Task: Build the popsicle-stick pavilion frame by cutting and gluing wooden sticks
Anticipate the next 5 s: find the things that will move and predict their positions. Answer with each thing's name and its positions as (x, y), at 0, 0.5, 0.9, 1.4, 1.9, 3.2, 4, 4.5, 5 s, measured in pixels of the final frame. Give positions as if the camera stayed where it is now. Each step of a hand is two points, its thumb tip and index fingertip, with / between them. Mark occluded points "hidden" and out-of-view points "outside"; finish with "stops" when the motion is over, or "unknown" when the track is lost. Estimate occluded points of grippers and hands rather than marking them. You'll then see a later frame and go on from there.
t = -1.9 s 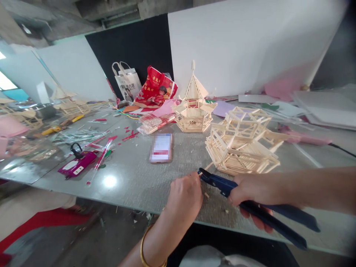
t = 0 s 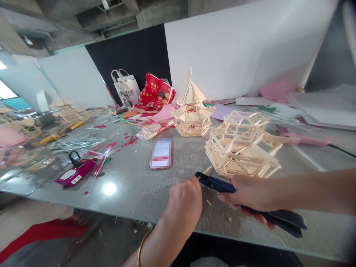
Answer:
dark blue hand cutters: hidden (236, 198) (231, 189) (233, 193) (254, 197) (240, 191) (291, 122) (266, 116) (245, 110)
long wooden stick: (198, 179) (190, 180) (184, 180) (176, 181) (195, 176) (190, 172) (193, 149) (195, 155) (195, 155)
short wooden stick: (207, 171) (205, 166) (205, 166) (205, 166) (205, 166) (205, 166) (205, 166) (226, 172) (194, 121)
left hand: (190, 185)/(194, 189) (185, 183)/(191, 185) (186, 176)/(190, 178) (189, 173)/(189, 182) (190, 183)/(194, 185) (188, 171)/(187, 182) (200, 151)/(200, 152) (214, 178)/(213, 182) (188, 128)/(183, 129)

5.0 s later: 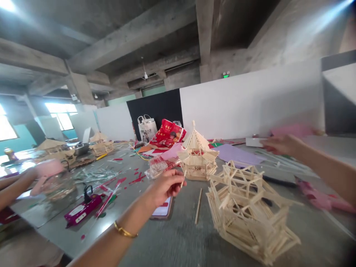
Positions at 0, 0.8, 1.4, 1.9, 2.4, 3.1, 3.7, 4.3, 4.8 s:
stick pavilion with pointed roof: (196, 156) (197, 155) (195, 156) (194, 151) (192, 151) (188, 150) (189, 150) (191, 152) (192, 152)
short wooden stick: (184, 179) (181, 160) hidden hidden hidden hidden hidden (171, 139) (176, 138)
left hand: (186, 178)/(182, 177) (182, 167)/(182, 165) (179, 163)/(179, 159) (175, 157)/(176, 154) (172, 158)/(173, 155) unknown
right hand: (260, 139)/(262, 146) (218, 157)/(216, 158) (217, 156)/(213, 157) (214, 151)/(210, 151) (207, 148)/(207, 148) (199, 147)/(200, 146) (200, 147)/(201, 146) stops

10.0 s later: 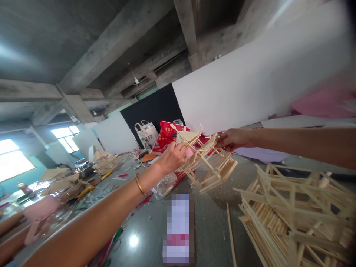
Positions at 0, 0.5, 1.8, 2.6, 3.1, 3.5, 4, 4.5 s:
left hand: (185, 153)/(185, 154) (185, 153)/(182, 155) (181, 151)/(183, 151) (182, 152)/(182, 152) (179, 152)/(182, 150) (182, 152)/(183, 149) (179, 159)/(184, 156) (184, 155)/(186, 154)

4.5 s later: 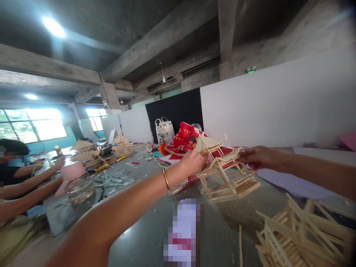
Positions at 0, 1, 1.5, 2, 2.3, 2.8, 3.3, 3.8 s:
stick pavilion with pointed roof: (221, 165) (220, 170) (224, 169) (230, 174) (235, 188) (239, 195) (237, 194) (241, 197)
short wooden stick: hidden hidden hidden hidden (199, 191) (217, 193) (216, 187) (226, 181)
right hand: (238, 161)/(236, 160) (242, 166)/(243, 163) (250, 169)/(249, 167) (257, 175)/(255, 173) (271, 191)/(268, 192) unknown

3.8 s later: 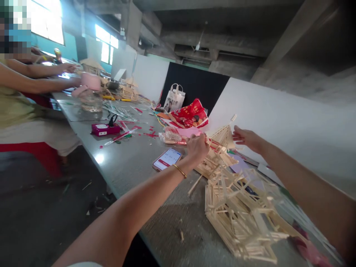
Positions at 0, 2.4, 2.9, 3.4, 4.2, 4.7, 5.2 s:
stick pavilion with pointed roof: (218, 152) (214, 141) (214, 141) (214, 141) (216, 143) stops
short wooden stick: (213, 144) hidden hidden hidden (203, 137) (204, 150) (204, 163)
right hand: (235, 126)/(232, 134) (226, 119)/(225, 126) (225, 120)/(224, 126) (224, 121)/(224, 127) (240, 154)/(241, 156) (231, 152)/(229, 154) (291, 192)/(286, 189)

